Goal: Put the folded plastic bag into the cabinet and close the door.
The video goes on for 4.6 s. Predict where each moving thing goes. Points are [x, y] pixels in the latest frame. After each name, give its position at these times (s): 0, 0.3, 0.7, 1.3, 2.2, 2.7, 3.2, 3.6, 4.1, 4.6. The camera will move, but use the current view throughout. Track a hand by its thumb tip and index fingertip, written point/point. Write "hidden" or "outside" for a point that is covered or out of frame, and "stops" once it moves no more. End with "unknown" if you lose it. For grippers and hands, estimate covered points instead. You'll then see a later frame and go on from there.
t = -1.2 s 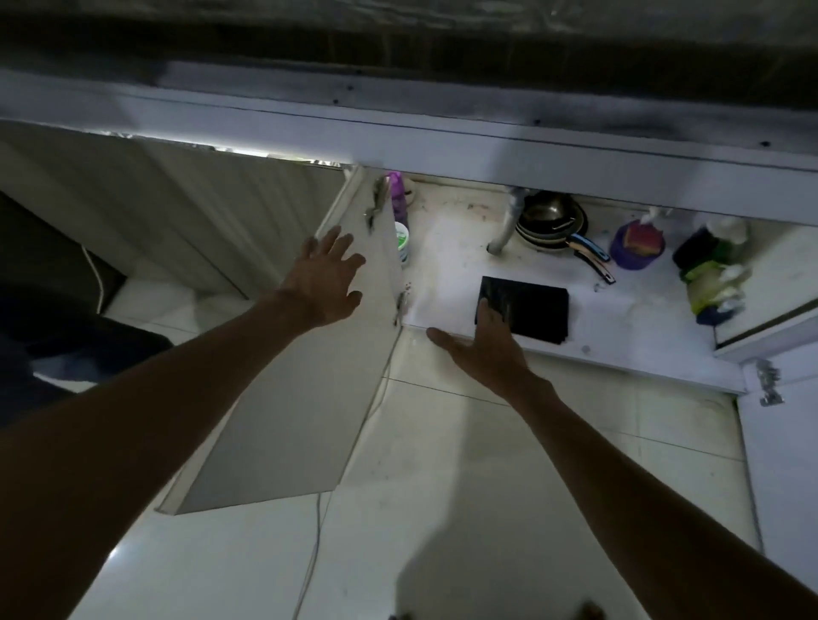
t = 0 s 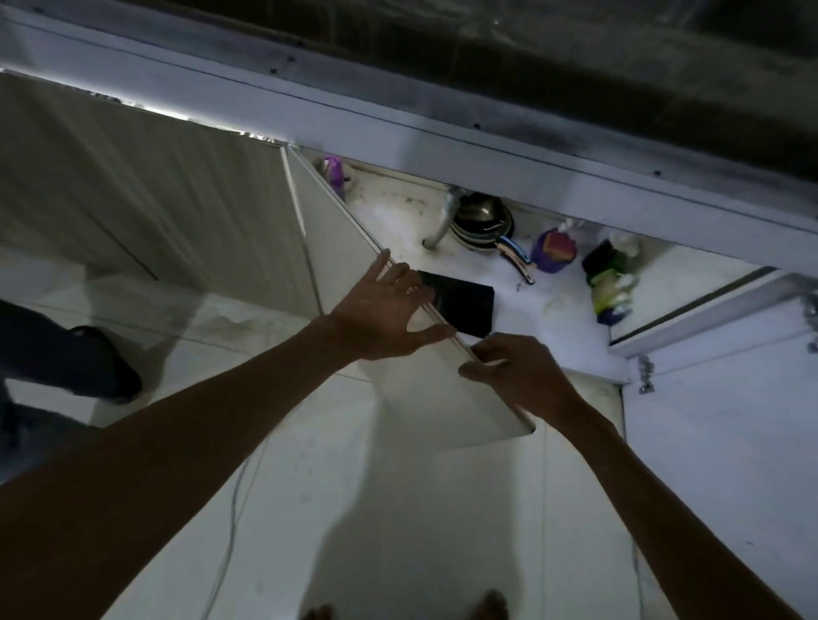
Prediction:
beige cabinet door: [396, 339] [428, 304] [427, 269] [405, 254] [387, 244] stops
beige cabinet door with white inner face: [735, 454] [735, 454] [735, 454] [735, 454] [735, 454] [729, 433] [719, 432] [670, 407] [628, 355] [639, 333]
left hand: [445, 326]/[426, 295] [498, 289]/[512, 201] [519, 220]/[532, 126] [523, 211]/[528, 126] outside/[732, 452] outside outside outside [679, 384]/[626, 300] [652, 254]/[671, 161]
right hand: [457, 370]/[467, 358] [525, 304]/[592, 206] [553, 232]/[610, 152] [563, 231]/[605, 155] outside outside outside outside [702, 365]/[740, 270] [658, 257]/[728, 185]

